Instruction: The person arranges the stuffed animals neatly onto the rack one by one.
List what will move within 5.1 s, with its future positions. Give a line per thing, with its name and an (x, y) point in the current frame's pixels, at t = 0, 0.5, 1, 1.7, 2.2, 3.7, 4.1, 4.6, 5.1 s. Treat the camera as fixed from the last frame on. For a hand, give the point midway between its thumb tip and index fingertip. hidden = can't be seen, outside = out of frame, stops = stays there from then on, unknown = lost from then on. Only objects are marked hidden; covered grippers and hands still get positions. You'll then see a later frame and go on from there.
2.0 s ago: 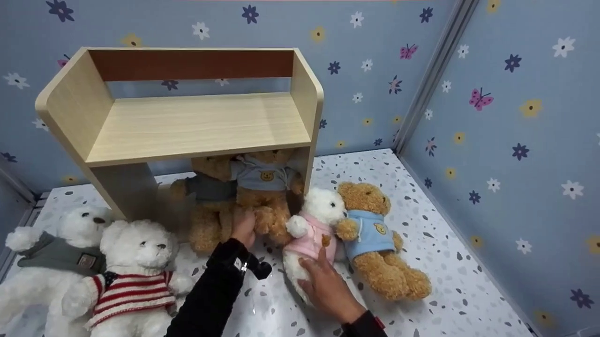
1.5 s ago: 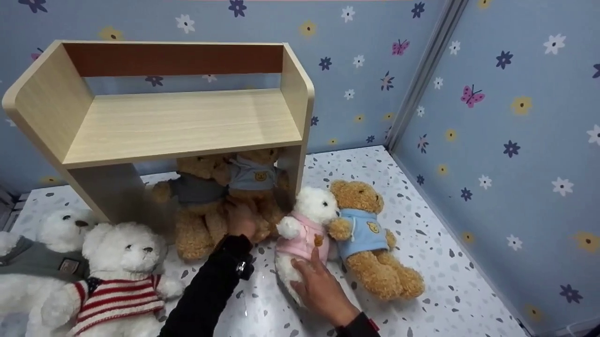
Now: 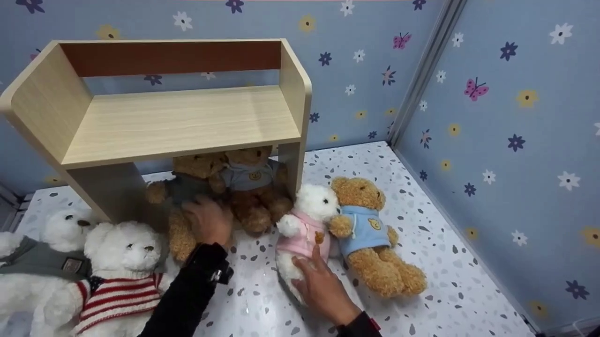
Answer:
brown teddy bear in dark green shirt: (194, 198) (196, 197) (198, 200) (202, 190) (205, 188) (204, 189) (203, 189) (197, 193) (196, 196)
left hand: (207, 197) (186, 200) (190, 202) (187, 189) (199, 189) (231, 210) (230, 195) (228, 201) (182, 245)

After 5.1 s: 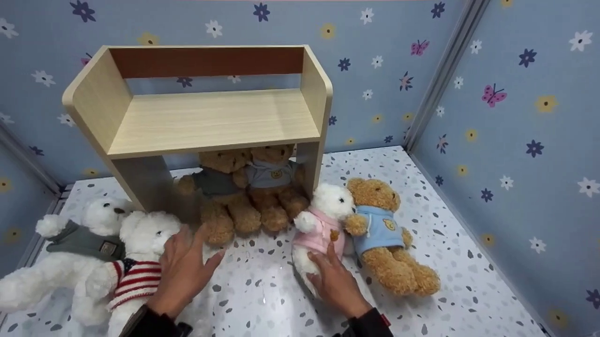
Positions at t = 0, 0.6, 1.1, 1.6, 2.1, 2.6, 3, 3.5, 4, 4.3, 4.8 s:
left hand: (207, 234) (167, 279) (165, 286) (163, 290) stops
right hand: (303, 261) (300, 260) (302, 261) (299, 269) (299, 269) (298, 269) (298, 270) (299, 269) (353, 228) (372, 233) (364, 240)

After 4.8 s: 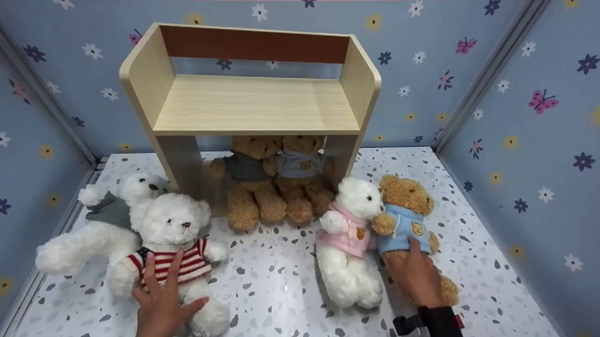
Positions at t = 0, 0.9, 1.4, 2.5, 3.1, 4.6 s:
brown teddy bear in light blue hoodie: (406, 233) (407, 237) (416, 227) (360, 209) (307, 226) (225, 227)
left hand: (189, 269) (188, 270) (188, 269) (218, 267) (286, 246) (206, 243)
right hand: (391, 239) (395, 242) (415, 236) (349, 229) (305, 249) (324, 252)

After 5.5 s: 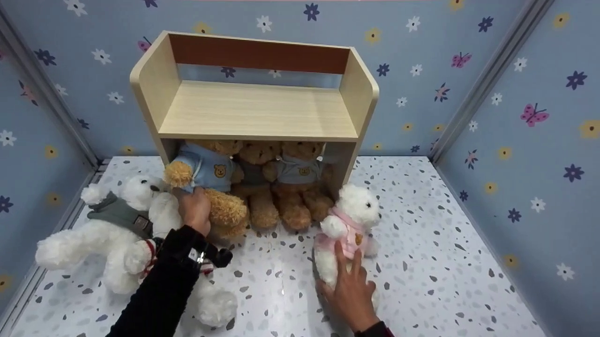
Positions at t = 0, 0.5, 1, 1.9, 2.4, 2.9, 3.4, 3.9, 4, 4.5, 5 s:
left hand: (178, 182) (195, 184) unknown

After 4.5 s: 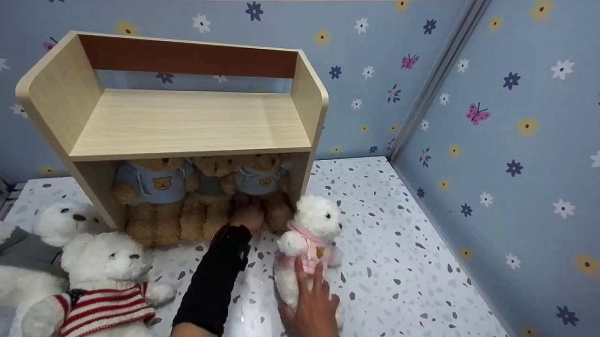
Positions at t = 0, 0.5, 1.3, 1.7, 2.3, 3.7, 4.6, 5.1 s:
left hand: (252, 203) (253, 207) (224, 217) (226, 231) (187, 222) (174, 200) (258, 217) (256, 211)

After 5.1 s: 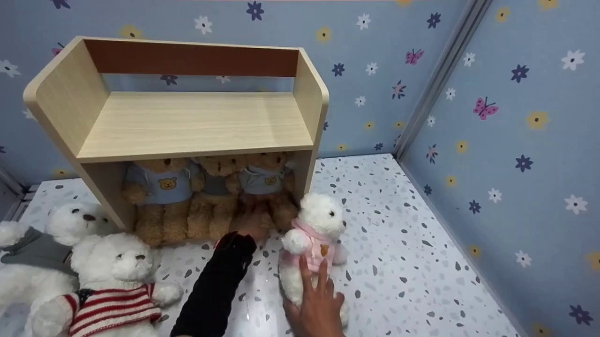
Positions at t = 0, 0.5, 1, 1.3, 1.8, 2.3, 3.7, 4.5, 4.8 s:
white teddy bear in red striped sweater: (115, 308) (115, 308) (115, 308) (115, 308) (115, 308) (110, 312) (102, 324) stops
left hand: (260, 210) (259, 209) (260, 219) (230, 243) (134, 282) (129, 292) (102, 321) (108, 333) (95, 336)

